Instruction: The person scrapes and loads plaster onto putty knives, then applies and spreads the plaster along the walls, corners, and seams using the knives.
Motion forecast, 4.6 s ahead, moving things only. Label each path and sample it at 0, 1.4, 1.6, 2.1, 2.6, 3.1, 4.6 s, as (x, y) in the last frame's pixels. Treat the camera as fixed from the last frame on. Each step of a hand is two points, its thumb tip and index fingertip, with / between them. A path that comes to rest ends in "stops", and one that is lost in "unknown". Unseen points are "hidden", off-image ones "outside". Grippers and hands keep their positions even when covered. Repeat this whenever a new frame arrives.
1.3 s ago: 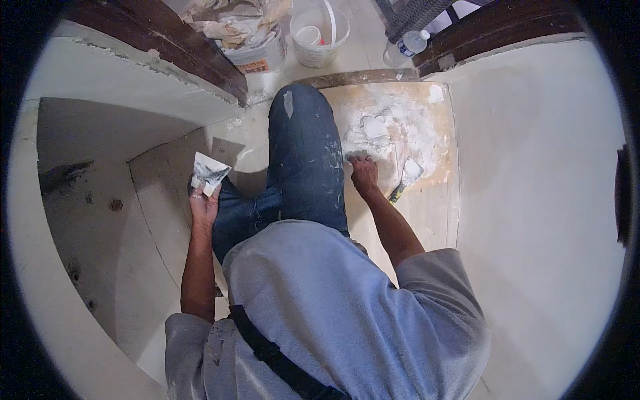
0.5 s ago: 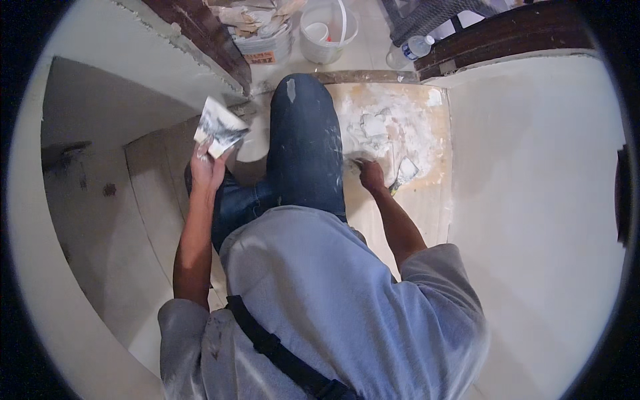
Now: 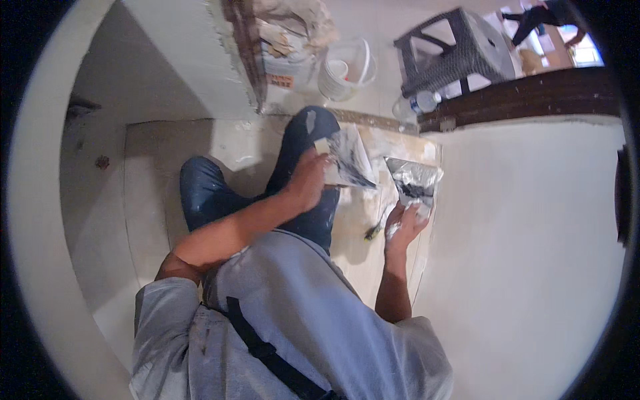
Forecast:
plaster-covered steel putty knife: (345, 160) (185, 182) (172, 203) (189, 148) (202, 135) (197, 127) (197, 132)
wide dark steel putty knife: (413, 185) (257, 130) (263, 125) (283, 112) (293, 118) (290, 116) (291, 106)
left hand: (332, 157)/(338, 152) (174, 196)/(177, 182) (164, 218)/(168, 205) (181, 154)/(183, 145) (210, 140)/(198, 136) (192, 126)/(194, 123) (205, 139)/(197, 129)
right hand: (413, 202)/(419, 194) (268, 133)/(263, 127) (281, 117)/(276, 116) (298, 104)/(292, 97) (308, 116)/(300, 107) (306, 111)/(297, 104) (306, 103)/(299, 97)

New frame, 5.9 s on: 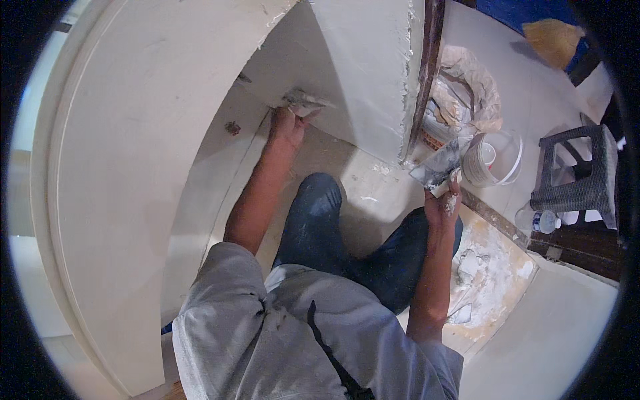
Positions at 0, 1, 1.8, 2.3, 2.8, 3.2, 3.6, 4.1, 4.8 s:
plaster-covered steel putty knife: (303, 103) (352, 157) (347, 140) (317, 94) (339, 147) (369, 176) (371, 187) (356, 179) (358, 158)
wide dark steel putty knife: (440, 165) (436, 175) (438, 171) (442, 162) (403, 194) (399, 187) (399, 187) (434, 176) (449, 185)
left hand: (292, 96)/(300, 90) (350, 154)/(353, 153) (341, 134)/(347, 130) (300, 98)/(313, 91) (334, 165)/(335, 147) (359, 195)/(358, 173) (358, 200)/(376, 183) (348, 185)/(351, 174) (355, 153)/(358, 149)
right hand: (456, 174)/(449, 163) (455, 178)/(447, 170) (454, 176)/(448, 166) (456, 171)/(451, 161) (424, 200)/(417, 190) (421, 194)/(413, 185) (418, 194)/(411, 185) (454, 180)/(447, 170) (463, 186)/(453, 177)

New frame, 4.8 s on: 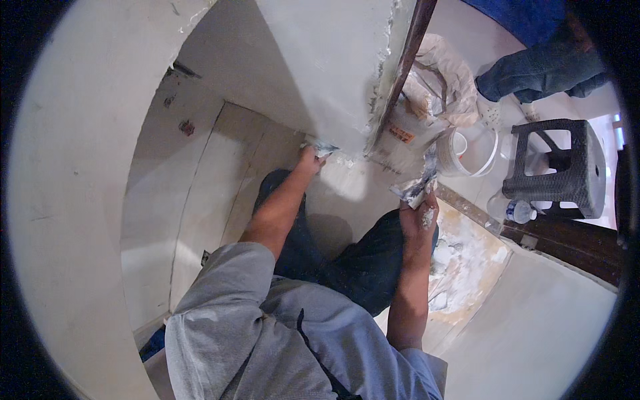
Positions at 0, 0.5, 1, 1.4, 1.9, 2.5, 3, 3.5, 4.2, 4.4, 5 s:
plaster-covered steel putty knife: (320, 149) (294, 120) (262, 127) (326, 172) (347, 186) (315, 163) (321, 149) (324, 142) (320, 160) (337, 164) (347, 130)
wide dark steel putty knife: (419, 182) (418, 165) (413, 168) (383, 177) (384, 177) (427, 181) (435, 176) (429, 167) (422, 178) (426, 190) (414, 176)
left hand: (316, 144)/(319, 140) (282, 117)/(288, 113) (251, 145)/(254, 125) (322, 200)/(317, 175) (334, 206)/(343, 181) (309, 160)/(317, 158) (316, 148)/(319, 150) (317, 132)/(323, 127) (315, 164)/(316, 155) (336, 166)/(335, 159) (332, 132)/(344, 121)
right hand: (434, 183)/(422, 172) (434, 173)/(425, 161) (425, 177)/(417, 166) (399, 186)/(390, 171) (402, 185)/(393, 171) (443, 181)/(433, 164) (441, 179)/(439, 169) (437, 171)/(435, 159) (432, 179)/(428, 166) (432, 193)/(428, 182) (424, 182)/(417, 171)

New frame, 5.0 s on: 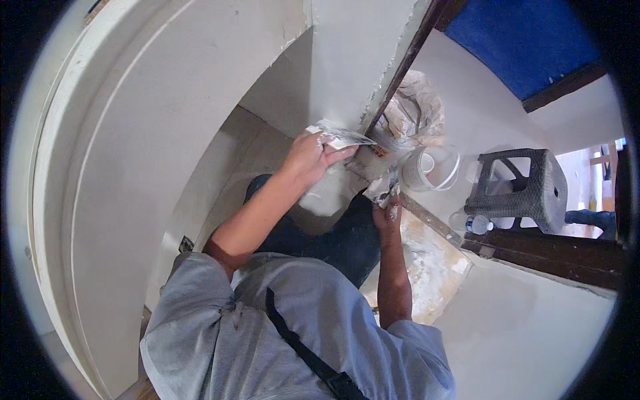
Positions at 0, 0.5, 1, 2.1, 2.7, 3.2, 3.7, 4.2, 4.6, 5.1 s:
plaster-covered steel putty knife: (338, 137) (302, 189) (266, 192) (262, 212) (271, 198) (250, 177) (279, 193) (276, 194) (271, 201) (269, 200)
wide dark steel putty knife: (385, 184) (398, 178) (302, 199) (286, 220) (278, 230) (344, 192) (405, 134) (308, 147) (254, 89) (271, 54)
left hand: (327, 137)/(337, 130) (283, 195)/(294, 182) (245, 204)/(253, 190) (251, 193)/(262, 191) (258, 192)/(269, 189) (244, 187)/(243, 175) (267, 192)/(276, 187) (263, 194)/(272, 187) (260, 196)/(269, 190) (261, 197)/(270, 192)
right hand: (393, 189)/(388, 180) (401, 200)/(408, 186) (315, 204)/(305, 190) (320, 232)/(286, 226) (313, 237)/(278, 231) (362, 200)/(353, 189) (422, 170)/(429, 145) (326, 152)/(318, 143) (249, 91)/(244, 83) (279, 54)/(273, 44)

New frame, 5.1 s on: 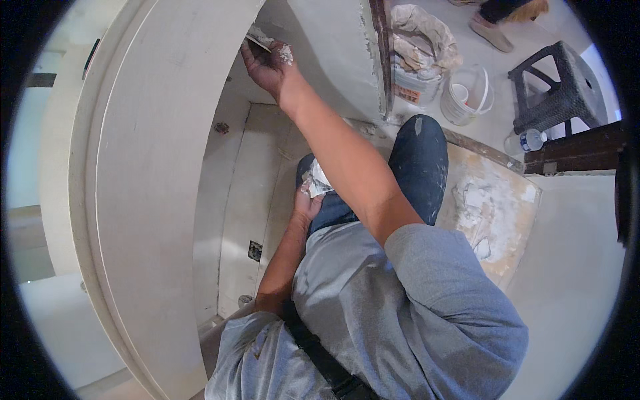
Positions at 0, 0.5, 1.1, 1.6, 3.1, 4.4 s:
wide dark steel putty knife: (259, 39) (303, 38) (256, 44) (319, 31) (334, 44) (281, 63)
right hand: (267, 36)/(257, 30) (313, 44)/(298, 37) (265, 41)/(258, 35) (331, 47)/(311, 35) (340, 57)/(324, 46) (299, 66)/(287, 63)

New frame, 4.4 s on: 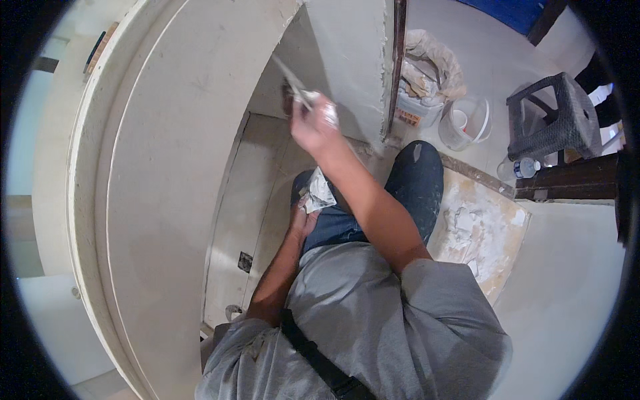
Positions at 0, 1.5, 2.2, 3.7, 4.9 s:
plaster-covered steel putty knife: (318, 192) (318, 192) (320, 192) (320, 191) (320, 163)
wide dark steel putty knife: (292, 81) (381, 74) (344, 49) (378, 125) (358, 168)
left hand: (307, 195)/(313, 188) (305, 196)/(312, 189) (306, 195)/(314, 189) (308, 194)/(315, 188) (304, 169)/(307, 155)
right hand: (310, 86)/(298, 82) (394, 99)/(374, 82) (367, 62)/(345, 49) (394, 136)/(390, 129) (371, 186)/(359, 166)

